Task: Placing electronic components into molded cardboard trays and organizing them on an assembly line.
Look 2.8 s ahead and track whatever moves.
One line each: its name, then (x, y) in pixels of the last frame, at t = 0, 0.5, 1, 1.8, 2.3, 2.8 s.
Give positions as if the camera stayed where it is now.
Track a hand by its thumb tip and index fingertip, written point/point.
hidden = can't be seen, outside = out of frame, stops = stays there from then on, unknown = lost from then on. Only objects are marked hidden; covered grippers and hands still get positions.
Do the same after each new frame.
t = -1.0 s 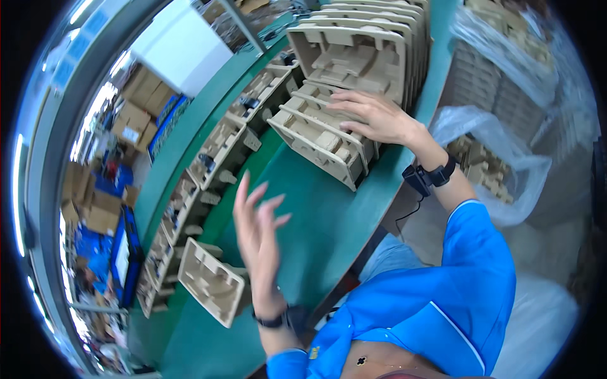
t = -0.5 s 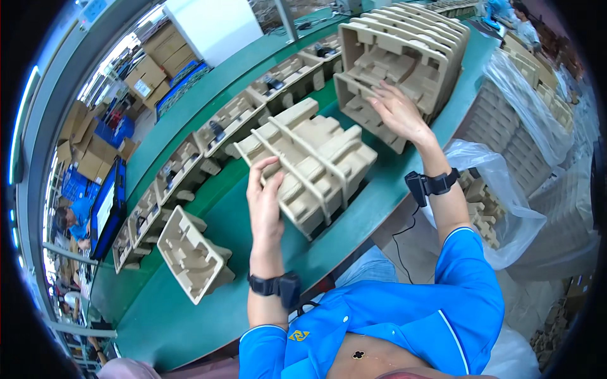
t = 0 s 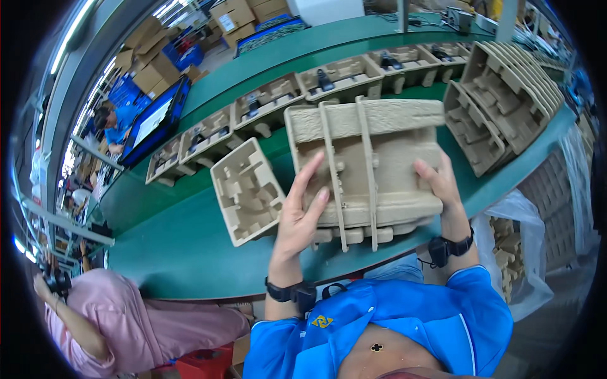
molded cardboard tray: (311, 175) (302, 138) (343, 196) (231, 197) (190, 233) (166, 232)
two nested molded cardboard trays: (384, 171) (427, 144) (404, 190) (460, 163) (404, 195) (367, 195)
left hand: (328, 192)/(321, 158) (304, 187)/(315, 156) (349, 189)/(325, 152) (206, 199)/(178, 171) (181, 207)/(168, 201) (318, 195)/(283, 151)
right hand: (419, 163)/(414, 137) (471, 184)/(494, 145) (426, 157)/(415, 157) (496, 172)/(491, 157) (451, 168)/(438, 149) (418, 201)/(431, 163)

